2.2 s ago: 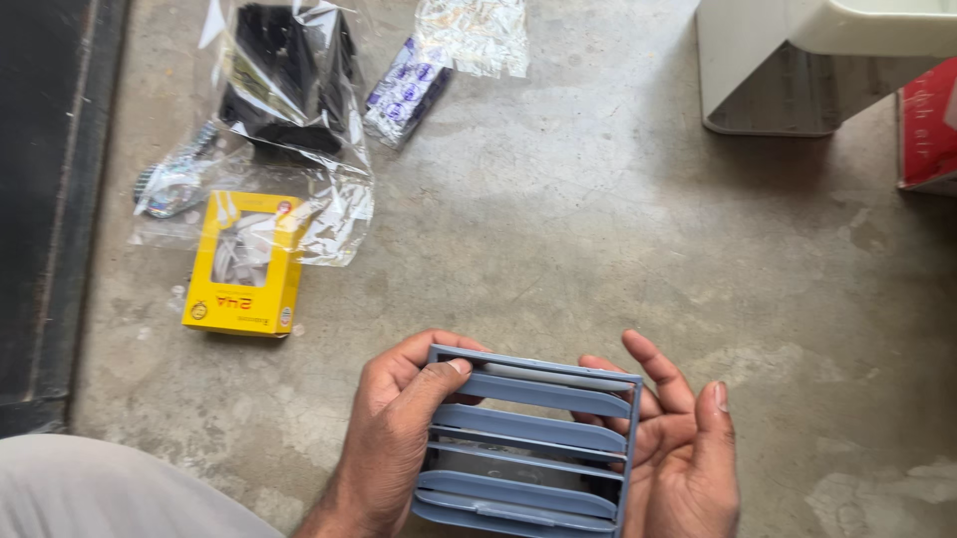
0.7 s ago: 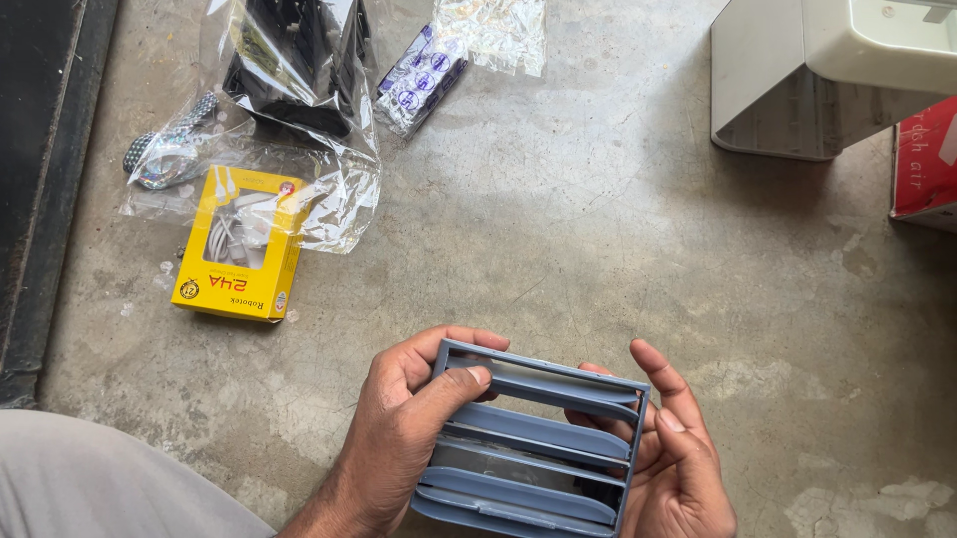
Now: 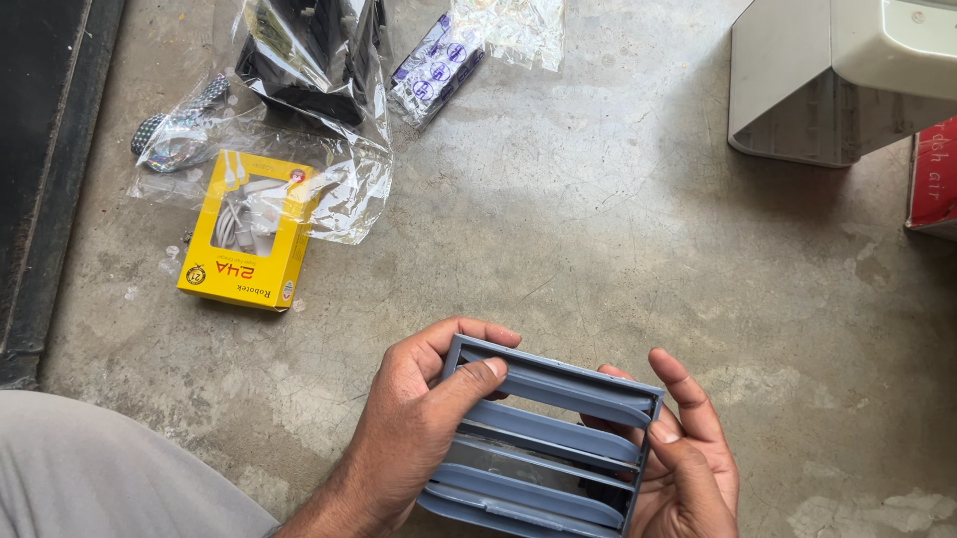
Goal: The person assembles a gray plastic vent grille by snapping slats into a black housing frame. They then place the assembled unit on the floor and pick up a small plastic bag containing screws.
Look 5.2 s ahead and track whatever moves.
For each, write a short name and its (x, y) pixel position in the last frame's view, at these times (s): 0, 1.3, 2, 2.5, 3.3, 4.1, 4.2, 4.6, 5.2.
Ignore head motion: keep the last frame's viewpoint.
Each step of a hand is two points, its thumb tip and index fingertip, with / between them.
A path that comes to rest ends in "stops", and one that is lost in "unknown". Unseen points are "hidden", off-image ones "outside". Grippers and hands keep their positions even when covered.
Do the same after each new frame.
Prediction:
blue-gray plastic slat: (558, 384) (558, 379) (558, 383) (562, 384) (562, 378) (575, 371) (574, 371) (568, 377) (569, 384)
left hand: (497, 366)/(516, 346) (492, 355)/(511, 353) (491, 352)/(513, 357) (491, 358)/(513, 363) (488, 347)/(508, 361) (502, 358)/(514, 365) (502, 359)/(513, 369) (488, 356)/(515, 347) (471, 337)/(498, 337)
right hand: (656, 430)/(660, 361) (630, 415)/(663, 365) (631, 410)/(639, 376) (628, 414)/(646, 367) (633, 413)/(638, 365) (621, 422)/(642, 366) (619, 415)/(636, 373) (629, 424)/(639, 383) (713, 420)/(655, 414)

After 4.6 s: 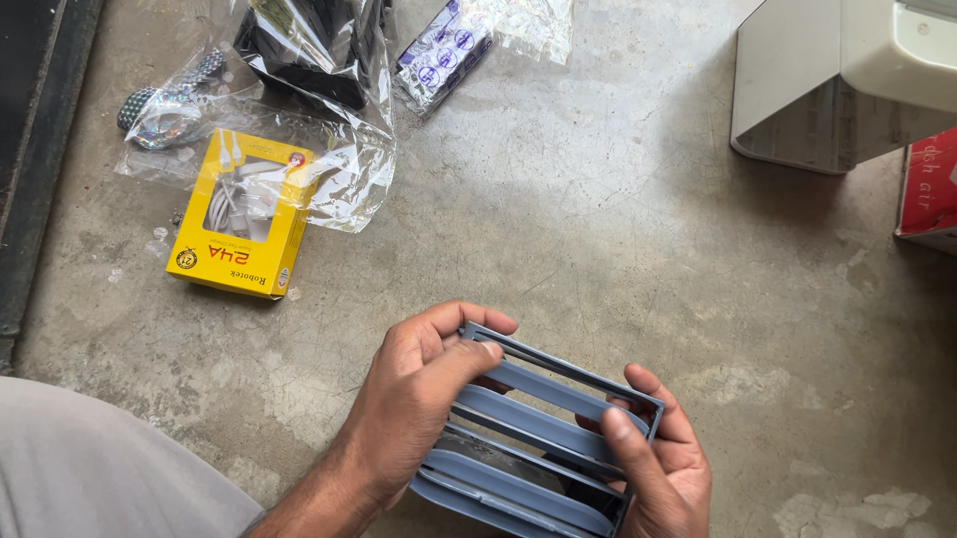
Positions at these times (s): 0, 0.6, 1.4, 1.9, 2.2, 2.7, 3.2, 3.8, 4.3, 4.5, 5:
blue-gray vent grille with black housing: (535, 442) (523, 436) (524, 413) (524, 413) (524, 413) (513, 414) (505, 416) (500, 420) (507, 431) (530, 434) (544, 445)
blue-gray plastic slat: (561, 374) (565, 382) (572, 398) (542, 387) (517, 396) (500, 438) (492, 431) (490, 422) (525, 387) (552, 388) (565, 393)
left hand: (484, 352)/(510, 342) (466, 330)/(491, 331) (470, 372)/(480, 357) (476, 368)/(482, 399) (478, 378)/(468, 385) (449, 376)/(454, 330) (443, 378)/(451, 329) (443, 379)/(452, 334) (479, 385)/(493, 357) (474, 372)/(490, 347) (476, 384)/(491, 352)
right hand: (618, 422)/(628, 381) (698, 419)/(640, 412) (650, 451)/(626, 431) (581, 428)/(588, 418) (567, 447)/(559, 418) (556, 465)/(552, 438) (566, 467)/(559, 434) (568, 476)/(553, 431) (544, 429)/(541, 394) (579, 426)/(612, 376) (640, 440)/(675, 424)

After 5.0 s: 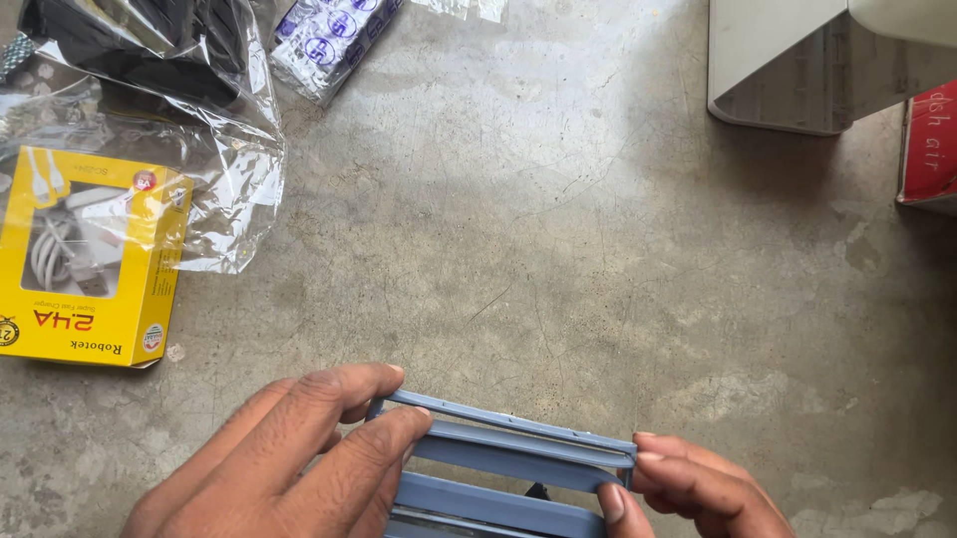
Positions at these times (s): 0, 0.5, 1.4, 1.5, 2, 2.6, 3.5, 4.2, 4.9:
blue-gray vent grille with black housing: (505, 486) (506, 475) (514, 478) (520, 481) (474, 482) (474, 484) (528, 490) (484, 479) (484, 491)
blue-gray plastic slat: (516, 444) (506, 430) (541, 420) (537, 418) hidden hidden (522, 436) (486, 424) (487, 443)
left hand: (392, 464)/(408, 421) (405, 470)/(421, 422) (504, 465)/(508, 430) (529, 471)/(537, 441) (559, 481)/(523, 465) (561, 464)/(522, 459) (527, 487)/(523, 458) (416, 423)/(413, 386) (407, 495)/(416, 438)
right hand: (614, 476)/(654, 455) (623, 468)/(637, 449) (590, 457)/(595, 431) (591, 454)/(596, 428) (598, 456)/(608, 435) (598, 457)/(602, 435) (594, 441)/(592, 405) (607, 426)/(603, 403) (606, 437)/(597, 412)

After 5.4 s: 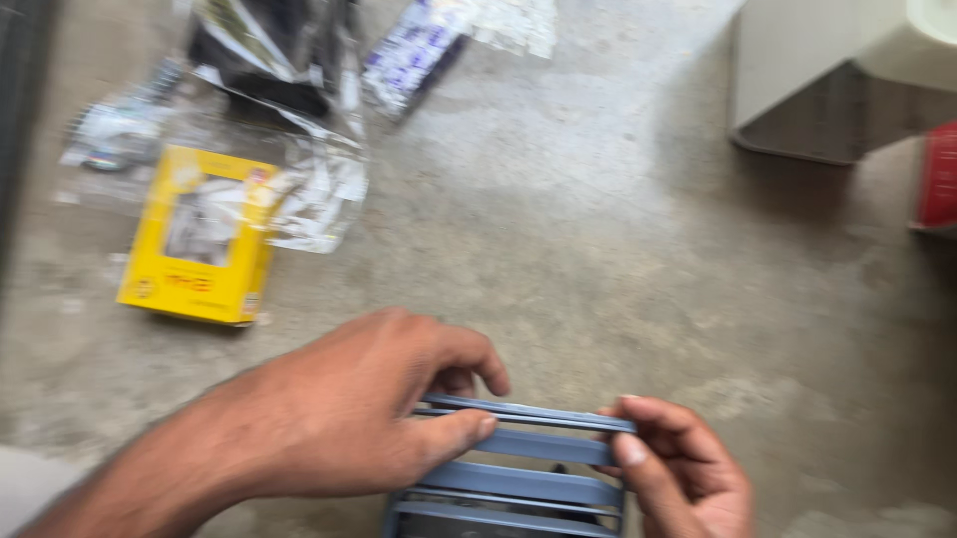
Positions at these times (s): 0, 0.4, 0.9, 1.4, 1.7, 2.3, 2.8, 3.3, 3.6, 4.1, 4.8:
blue-gray vent grille with black housing: (513, 483) (496, 487) (498, 482) (517, 488) (525, 475) (525, 433) (523, 420) (530, 446) (532, 461) (493, 448) (464, 459)
blue-gray plastic slat: (531, 418) (529, 423) (534, 418) (548, 427) (611, 407) (559, 323) (552, 337) (569, 357) (573, 381) (544, 347) (611, 391)
left hand: (485, 429)/(489, 397) (559, 431)/(550, 413) (532, 431)/(530, 405) (533, 392)/(536, 406) (532, 363)/(517, 414) (508, 274)/(505, 292) (503, 304)/(505, 328) (521, 339)/(514, 331) (551, 377)/(536, 373) (520, 322)/(535, 338) (498, 315)/(512, 331)
right hand: (630, 439)/(628, 403) (611, 436)/(614, 399) (607, 438)/(615, 411) (632, 431)/(634, 427) (728, 419)/(722, 407) (651, 365)/(641, 354) (635, 364)/(635, 341) (651, 374)/(659, 338) (591, 389)/(600, 349) (583, 388)/(593, 345) (640, 406)/(644, 383)

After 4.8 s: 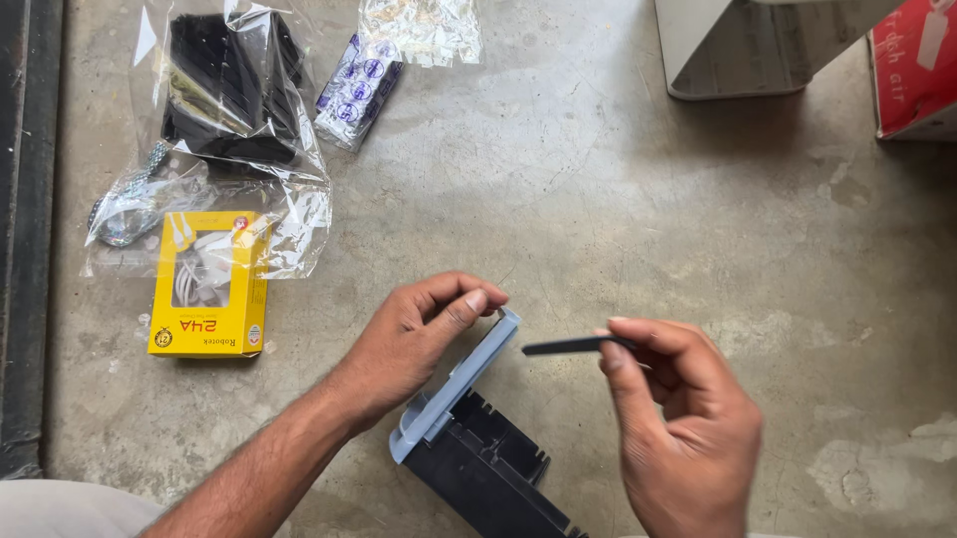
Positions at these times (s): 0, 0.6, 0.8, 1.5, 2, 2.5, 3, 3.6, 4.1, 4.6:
blue-gray vent grille with black housing: (471, 433) (478, 429) (478, 426) (478, 424) (481, 419) (479, 419) (481, 417) stops
blue-gray plastic slat: (583, 345) (578, 341) (566, 338) (549, 341) (582, 337) (543, 338) (539, 337) (539, 336) (540, 334) (620, 339)
left hand: (476, 300)/(498, 315) (479, 307)/(492, 308) (480, 309)/(490, 314) (483, 312)/(491, 314) (483, 312)/(491, 314) (478, 317)/(492, 313) (473, 321)/(491, 316) stops
right hand: (612, 353)/(612, 332) (603, 350)/(605, 329) (590, 354)/(593, 333) (575, 355)/(574, 341) (617, 349)/(625, 335) (565, 357)/(568, 344) (554, 354)/(557, 343) (556, 353)/(558, 342) (560, 351)/(562, 340) (671, 351)/(679, 338)

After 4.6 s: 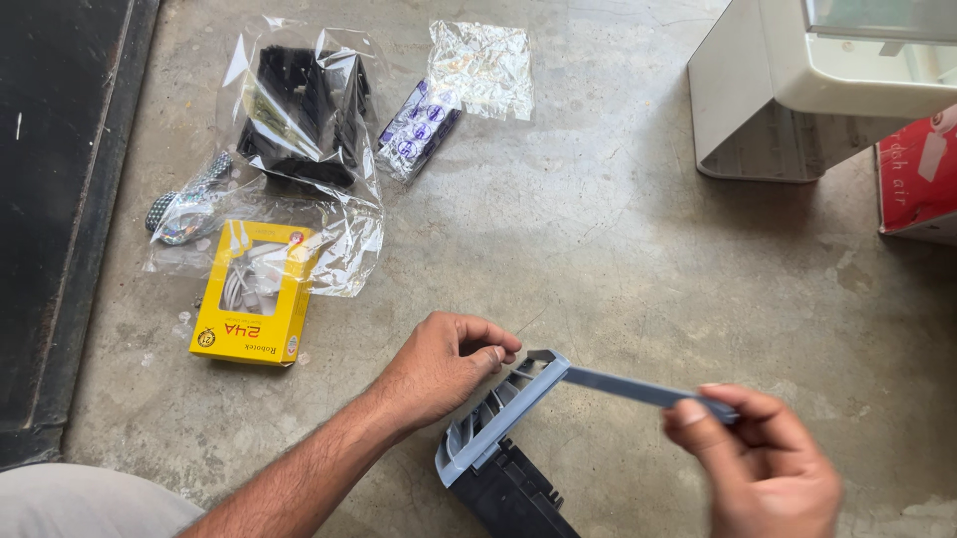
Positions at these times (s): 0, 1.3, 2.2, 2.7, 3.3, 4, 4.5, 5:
blue-gray vent grille with black housing: (505, 453) (499, 452) (500, 454) (495, 456) (496, 454) (504, 467) (514, 470) (511, 420)
blue-gray plastic slat: (643, 392) (589, 387) (580, 389) (578, 385) (576, 384) (572, 387) (551, 371) (544, 349)
left hand: (497, 356)/(510, 352) (495, 353)/(509, 349) (497, 352)/(509, 350) (497, 352)/(512, 351) (495, 354)/(508, 350) (537, 371)/(554, 365) (540, 382)/(552, 347) (502, 341)/(512, 306)
right hand: (693, 409)/(700, 397) (617, 405)/(618, 392) (607, 407)/(606, 391) (604, 406)/(604, 390) (603, 405)/(603, 389) (572, 402)/(577, 380) (552, 386)/(562, 384) (534, 350)/(540, 335)

